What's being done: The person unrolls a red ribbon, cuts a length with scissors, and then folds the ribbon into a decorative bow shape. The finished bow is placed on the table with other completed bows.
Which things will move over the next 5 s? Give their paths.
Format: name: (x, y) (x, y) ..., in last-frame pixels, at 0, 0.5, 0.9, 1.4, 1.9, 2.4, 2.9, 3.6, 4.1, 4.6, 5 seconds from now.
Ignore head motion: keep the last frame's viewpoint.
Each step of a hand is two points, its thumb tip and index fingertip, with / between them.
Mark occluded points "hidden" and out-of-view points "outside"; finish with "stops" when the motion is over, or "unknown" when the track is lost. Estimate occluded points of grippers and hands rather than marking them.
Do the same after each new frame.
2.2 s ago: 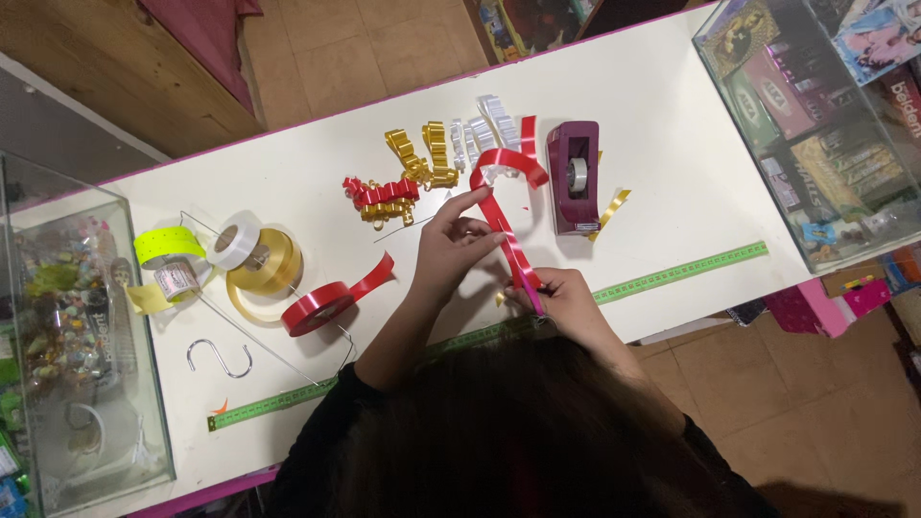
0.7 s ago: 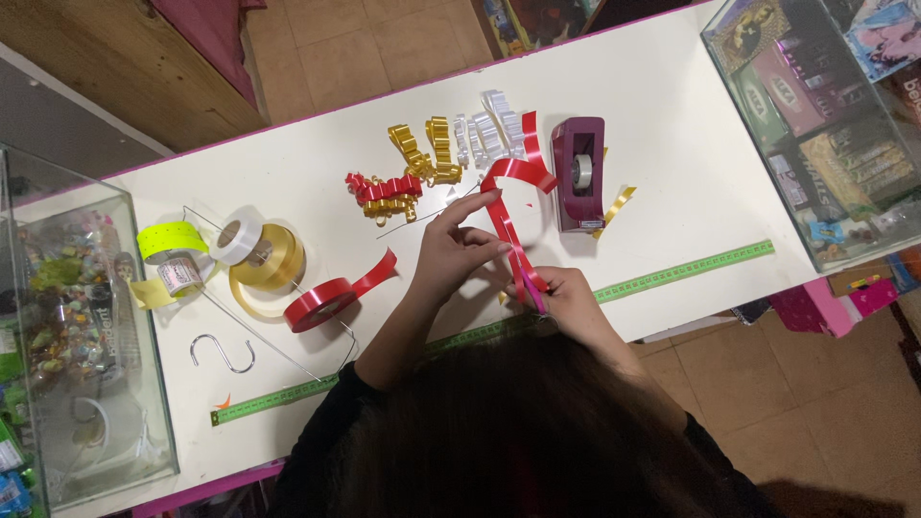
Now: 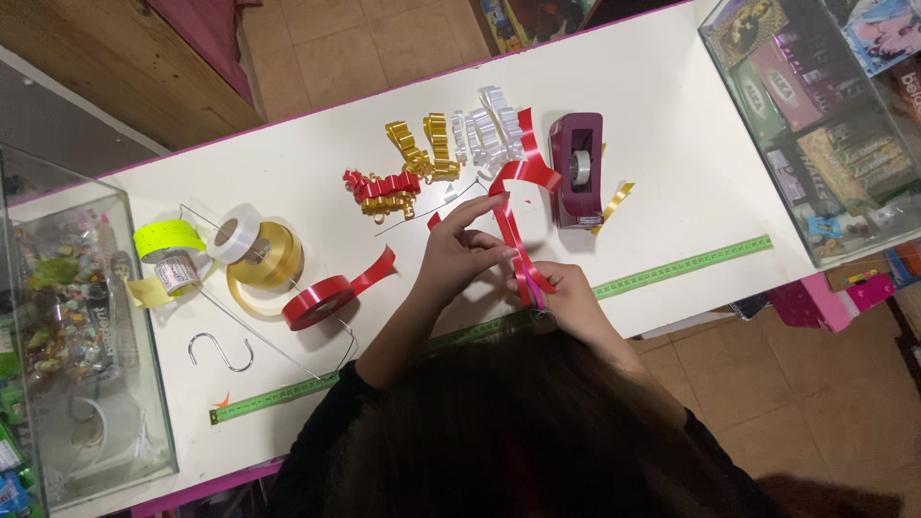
long red ribbon strip: (507, 217) (508, 217) (505, 213) (513, 214) (515, 214) (514, 215) (489, 202) (488, 204) (479, 203) (479, 207) (499, 213)
left hand: (517, 256)/(503, 198) (519, 260)/(506, 199) (519, 263)/(503, 193) (525, 273)/(512, 198) (526, 272)/(510, 194) (528, 265)/(510, 183) (496, 225)/(485, 194) (500, 238)/(481, 182) (489, 232)/(461, 174) (486, 232)/(458, 174) (512, 251)/(487, 187)

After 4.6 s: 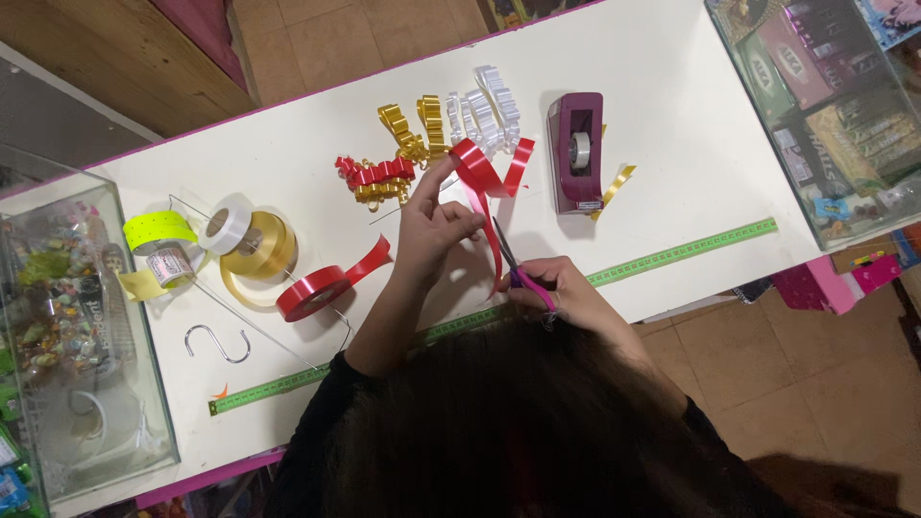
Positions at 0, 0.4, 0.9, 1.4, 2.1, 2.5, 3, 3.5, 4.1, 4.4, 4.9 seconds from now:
long red ribbon strip: (476, 193) (497, 199) (503, 203) (509, 210) (511, 212) (511, 213) (514, 215) (513, 215) (502, 212) (485, 212) (488, 215)
left hand: (483, 219)/(454, 159) (510, 238)/(485, 172) (518, 247)/(493, 179) (519, 247)/(497, 179) (519, 247)/(497, 179) (520, 248)/(497, 181) (524, 251)/(501, 185) (523, 253)/(501, 187) (515, 263)/(489, 172) (486, 212)/(481, 179) (480, 216)/(474, 183)
right hand: (505, 296)/(500, 290) (505, 281)/(500, 269) (505, 280)/(501, 263) (505, 275)/(504, 252) (502, 272)/(500, 259) (504, 271)/(503, 262) (506, 269)/(506, 254) (509, 265)/(506, 257) (508, 277)/(504, 267) (500, 288)/(498, 275) (499, 286)/(500, 277)

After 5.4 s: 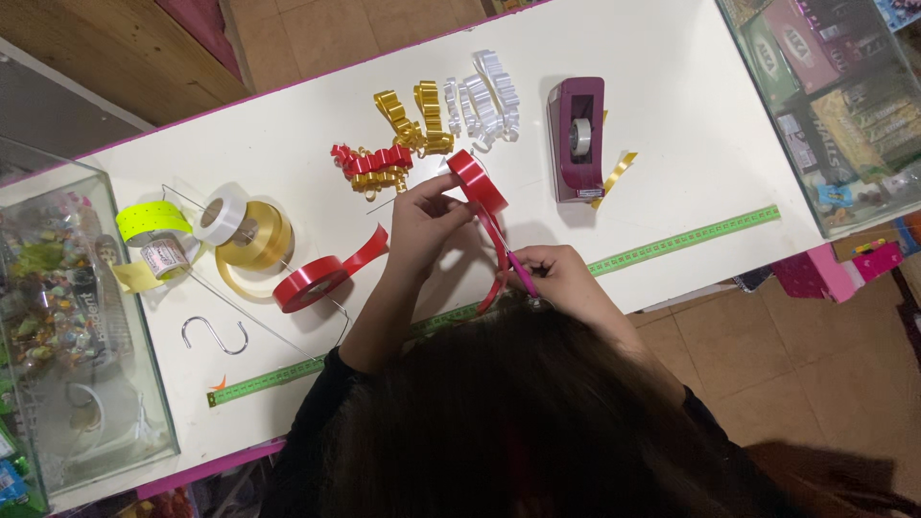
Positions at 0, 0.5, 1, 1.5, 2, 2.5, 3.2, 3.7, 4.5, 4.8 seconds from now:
long red ribbon strip: (485, 207) (486, 212) (497, 220) (505, 228) (506, 230) (493, 214) stops
left hand: (484, 210)/(474, 176) (482, 212)/(471, 176) (490, 221)/(481, 181) (503, 234)/(495, 185) (504, 238)/(498, 187) (498, 237)/(459, 146) (501, 253)/(464, 162) (503, 255)/(463, 151) (490, 217)/(483, 186) (489, 220)/(483, 186)

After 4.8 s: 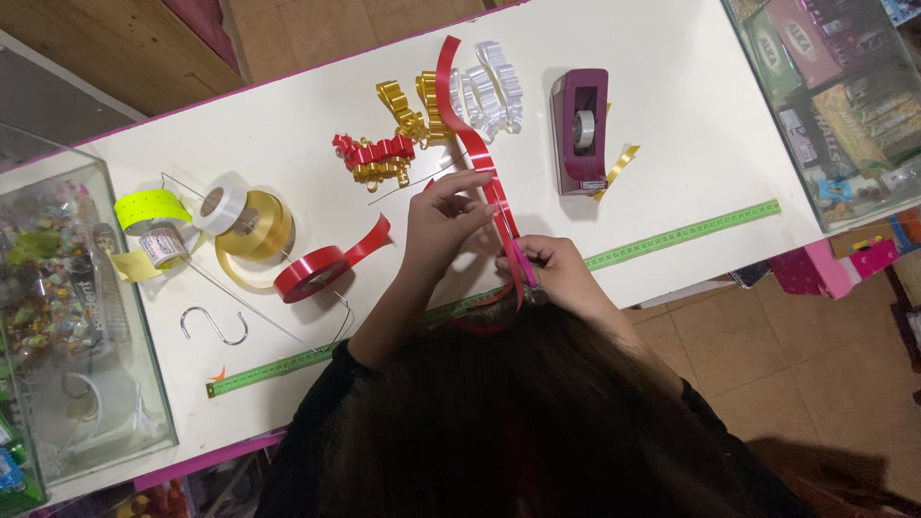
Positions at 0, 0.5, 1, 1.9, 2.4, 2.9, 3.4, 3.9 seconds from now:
left hand: (493, 211)/(486, 178) (494, 212)/(485, 173) (500, 216)/(490, 174) (498, 222)/(486, 165) (503, 234)/(492, 168) (508, 243)/(497, 166) (508, 248)/(493, 160) (512, 255)/(492, 167)

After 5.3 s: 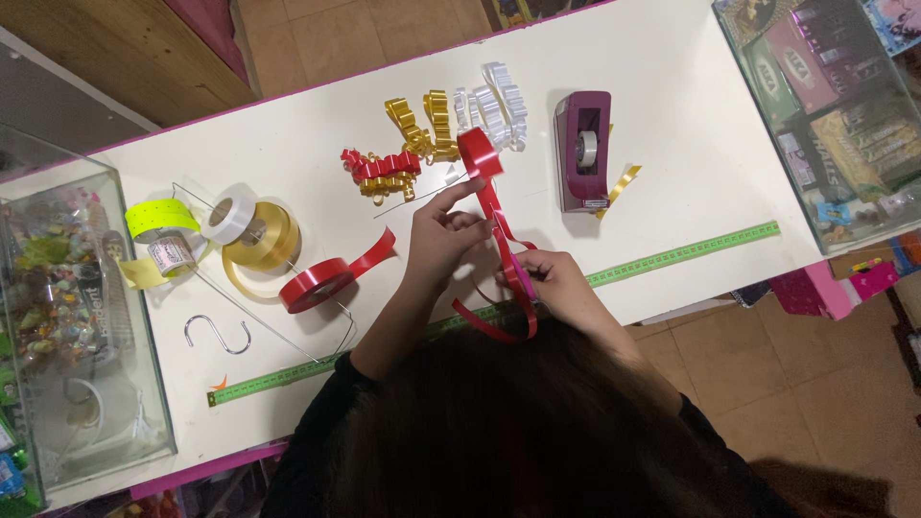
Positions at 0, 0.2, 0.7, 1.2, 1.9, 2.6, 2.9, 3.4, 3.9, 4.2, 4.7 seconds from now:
left hand: (494, 228)/(478, 182) (496, 227)/(480, 181) (503, 233)/(490, 184) (512, 242)/(499, 193) (509, 256)/(500, 193) (518, 267)/(503, 191) (526, 268)/(506, 181) (495, 218)/(491, 186) (486, 212)/(475, 182) (483, 211)/(470, 180) (500, 229)/(489, 189)

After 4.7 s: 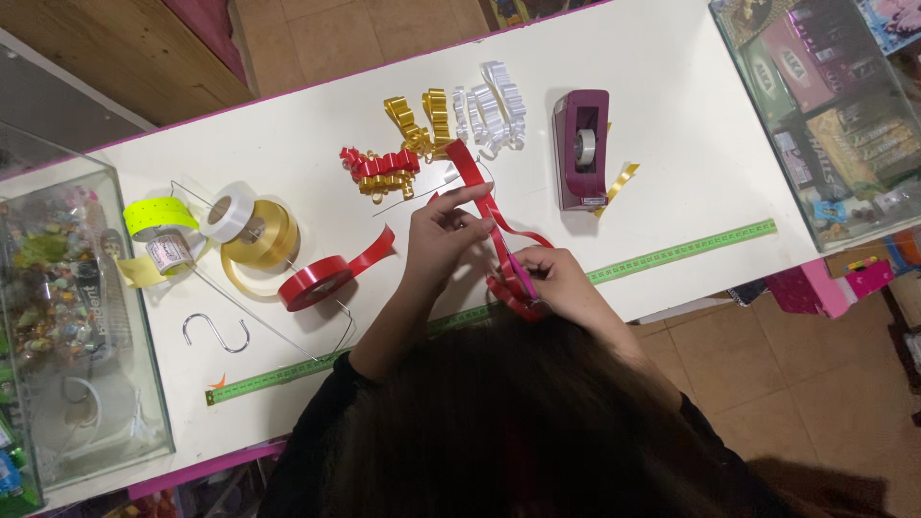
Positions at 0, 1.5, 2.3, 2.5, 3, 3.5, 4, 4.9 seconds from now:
left hand: (499, 227)/(487, 187) (515, 250)/(495, 183) (527, 260)/(509, 181) (527, 261)/(501, 175) (530, 271)/(505, 177) (488, 214)/(485, 193) (492, 227)/(481, 187) (508, 242)/(493, 188)
right hand: (494, 289)/(493, 279) (500, 275)/(498, 264) (502, 274)/(498, 265) (503, 271)/(500, 266) (506, 269)/(504, 265) (494, 279)/(495, 276) (495, 283)/(494, 277) (499, 274)/(495, 268)

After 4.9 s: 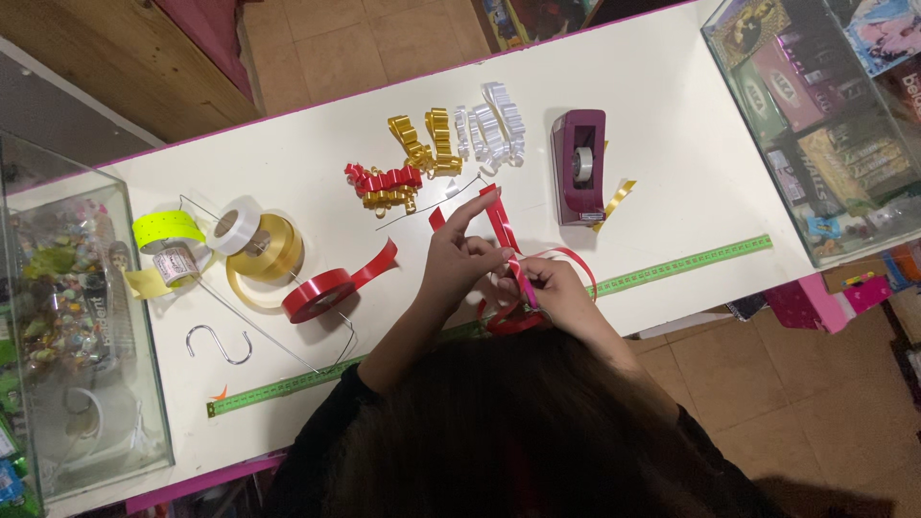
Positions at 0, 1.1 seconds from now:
left hand: (510, 257)/(495, 204) (520, 272)/(480, 183)

